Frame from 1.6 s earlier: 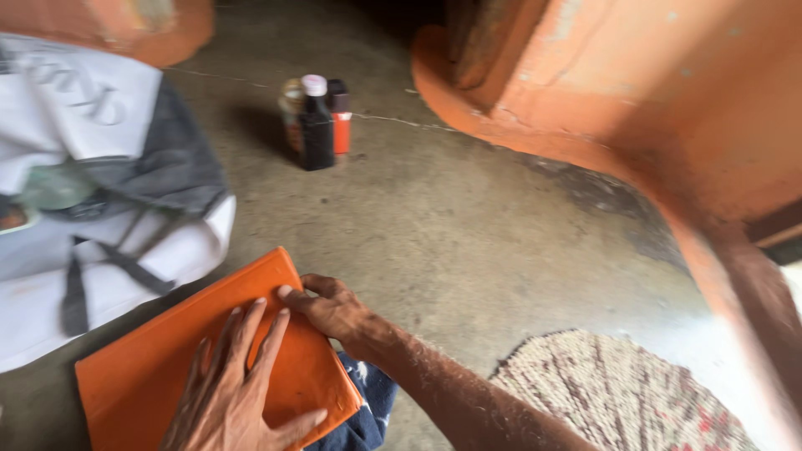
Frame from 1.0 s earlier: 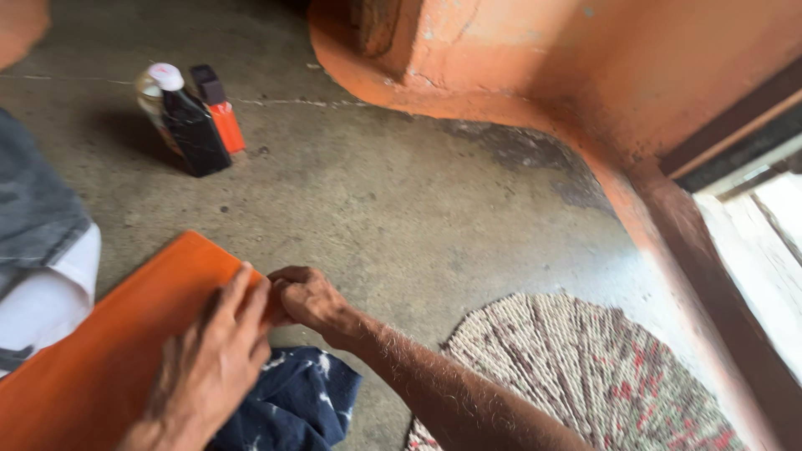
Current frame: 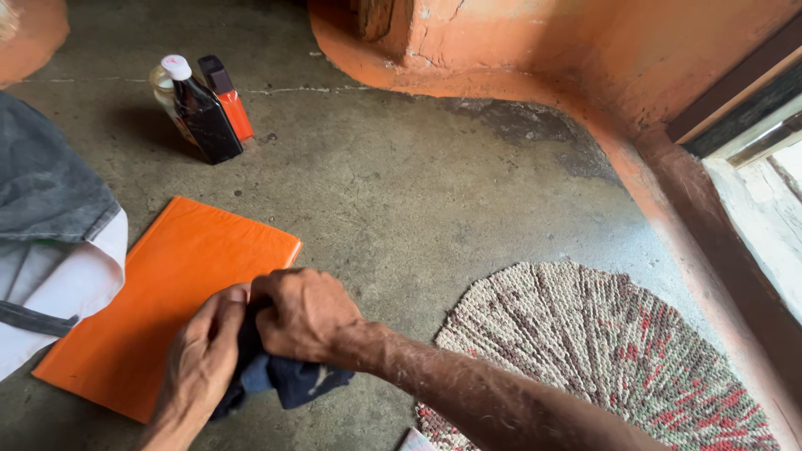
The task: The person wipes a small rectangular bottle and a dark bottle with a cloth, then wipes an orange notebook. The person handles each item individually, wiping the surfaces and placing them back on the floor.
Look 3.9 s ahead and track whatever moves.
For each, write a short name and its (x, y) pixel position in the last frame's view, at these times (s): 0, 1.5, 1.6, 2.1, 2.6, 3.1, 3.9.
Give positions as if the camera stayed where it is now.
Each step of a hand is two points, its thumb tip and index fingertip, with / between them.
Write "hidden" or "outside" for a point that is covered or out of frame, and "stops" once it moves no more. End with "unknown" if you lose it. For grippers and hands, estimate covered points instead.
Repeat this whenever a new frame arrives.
orange notebook: (169, 304) (169, 304) (169, 304) (187, 298) (283, 296) (308, 287) (311, 297)
dark blue patterned cloth: (269, 357) (195, 295) (197, 296) (218, 284) (301, 267) (310, 275) (330, 286)
left hand: (236, 299)/(250, 290) (168, 295)/(163, 286) (173, 297)/(165, 275) (195, 292)/(145, 274) (274, 310)/(220, 289) (288, 348)/(262, 275) (299, 348)/(269, 265)
right hand: (276, 315)/(253, 298) (186, 337)/(173, 275) (191, 347)/(179, 278) (224, 325)/(203, 264) (303, 307)/(277, 254) (297, 336)/(281, 271) (332, 325)/(307, 280)

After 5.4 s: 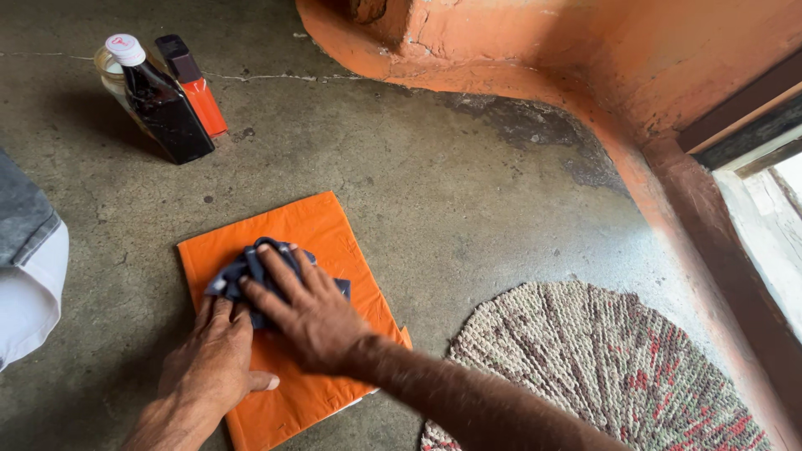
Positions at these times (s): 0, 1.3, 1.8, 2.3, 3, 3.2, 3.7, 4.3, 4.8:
dark blue patterned cloth: (266, 281) (262, 264) (256, 265) (254, 292) (257, 287) (239, 255) (305, 227) (294, 317) (290, 366)
left hand: (276, 389)/(245, 298) (274, 386)/(208, 279) (273, 388)/(208, 284) (275, 389)/(204, 290) (278, 391)/(201, 289) (275, 394)/(207, 291) (267, 395)/(214, 296) (224, 332)/(206, 282) (234, 333)/(226, 299)
right hand: (292, 331)/(250, 275) (270, 319)/(243, 260) (262, 312)/(225, 266) (268, 343)/(212, 304) (248, 342)/(210, 294) (242, 303)/(206, 260) (300, 265)/(280, 218) (294, 370)/(268, 316) (302, 417)/(263, 372)

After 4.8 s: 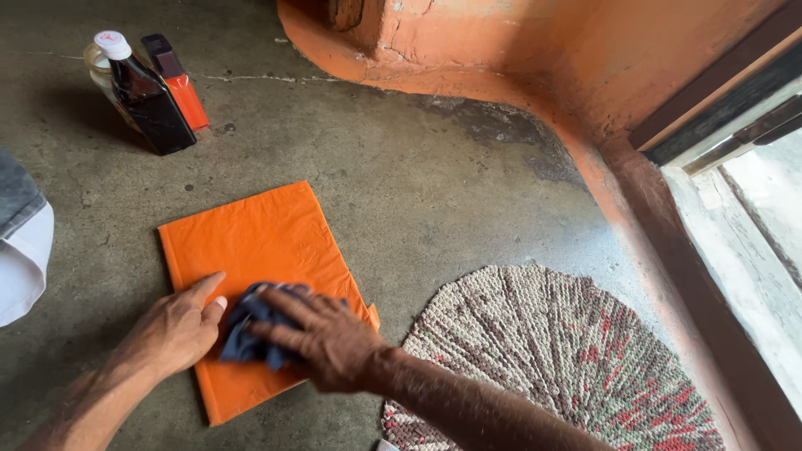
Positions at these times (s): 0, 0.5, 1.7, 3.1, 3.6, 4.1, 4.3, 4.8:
dark blue patterned cloth: (269, 326) (294, 329) (296, 273) (267, 231) (259, 198) (277, 207) (262, 216) (254, 219)
left hand: (220, 301)/(214, 274) (229, 317)/(223, 286) (227, 320)/(223, 285) (259, 317)/(230, 245) (264, 318)/(238, 235) (262, 319)/(236, 240) (258, 316)/(225, 232) (269, 277)/(253, 211)
right hand: (279, 371)/(245, 330) (306, 370)/(276, 331) (288, 323)/(274, 273) (271, 279)/(252, 224) (254, 238)/(245, 186) (285, 261)/(264, 200) (264, 278)/(249, 202) (290, 265)/(288, 217)

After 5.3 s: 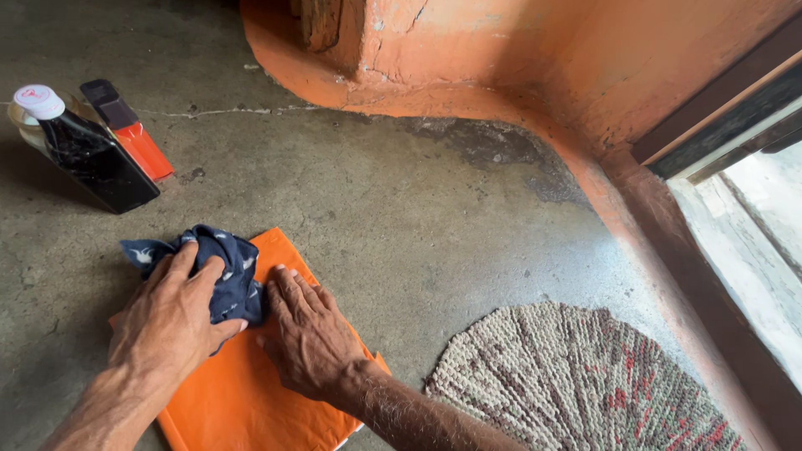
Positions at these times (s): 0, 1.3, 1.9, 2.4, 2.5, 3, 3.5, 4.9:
dark blue patterned cloth: (211, 276) (200, 334) (200, 329) (249, 394) (241, 399) (230, 380) (256, 330) (196, 288)
left hand: (244, 329)/(220, 261) (242, 373)/(221, 311) (243, 371)/(229, 305) (270, 443)/(237, 333) (266, 442)/(220, 327) (198, 399)/(167, 320) (240, 413)/(194, 321) (250, 426)/(204, 334)
right hand: (263, 343)/(274, 280) (296, 346)/(270, 285) (293, 336)/(270, 283) (235, 344)/(209, 300) (205, 356)/(194, 310) (233, 407)/(217, 334) (241, 384)/(224, 321) (183, 345)/(143, 286)

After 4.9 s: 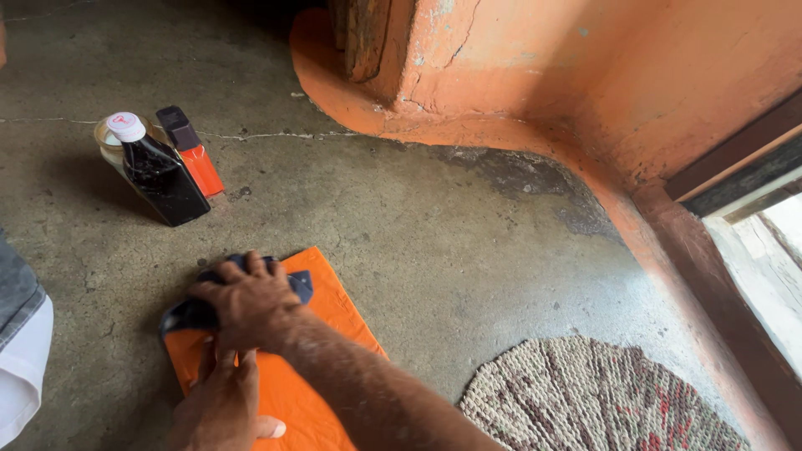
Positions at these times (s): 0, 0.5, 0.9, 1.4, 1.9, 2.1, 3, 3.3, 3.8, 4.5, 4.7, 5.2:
orange notebook: (282, 376) (282, 376) (282, 376) (282, 376) (282, 376) (282, 376) (282, 367) (284, 346) (311, 301) (315, 354) stops
dark blue patterned cloth: (236, 294) (266, 269) (306, 268) (335, 349) (290, 387) (264, 414) (276, 405) (295, 384) (298, 400) (171, 360) (232, 339) (286, 316)
left hand: (280, 431)/(241, 339) (276, 432)/(241, 332) (265, 431)/(235, 332) (254, 424)/(232, 345) (312, 423)/(239, 321) (292, 407)/(239, 328) (293, 418)/(241, 348) (288, 398)/(267, 309) (284, 369)/(261, 293) (180, 372)/(178, 324) (242, 346)/(219, 279) (278, 376)/(246, 289)
right hand: (222, 349)/(189, 290) (236, 306)/(217, 267) (296, 305)/(286, 243) (317, 402)/(298, 330) (276, 424)/(250, 341) (279, 388)/(265, 330) (332, 326)/(350, 305) (316, 312)/(327, 286) (294, 310)/(304, 274) (198, 417)/(188, 302) (243, 359)/(245, 273) (297, 391)/(272, 319)

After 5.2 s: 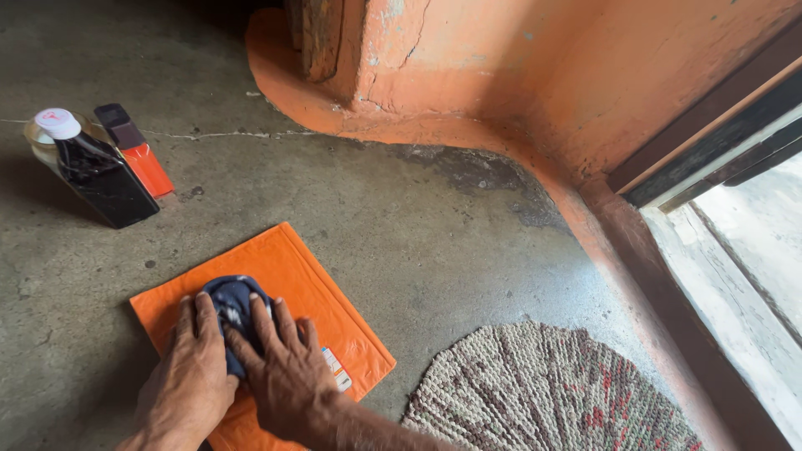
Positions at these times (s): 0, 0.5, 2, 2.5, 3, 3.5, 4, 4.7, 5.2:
dark blue patterned cloth: (238, 316) (243, 299) (224, 266) (217, 255) (243, 236) (275, 345) (230, 385) (260, 450) (316, 379)
left hand: (231, 375)/(197, 290) (259, 381)/(218, 305) (262, 389)/(214, 315) (260, 390)/(214, 312) (258, 389)/(209, 308) (237, 384)/(202, 311) (194, 334)/(189, 302) (256, 353)/(231, 331) (257, 357)/(233, 334)
right hand: (250, 389)/(222, 319) (251, 355)/(253, 309) (246, 294)/(240, 279) (250, 280)/(230, 252) (294, 259)/(278, 223) (294, 384)/(278, 349) (255, 433)/(230, 389) (292, 450)/(262, 432) (354, 375)/(310, 341)

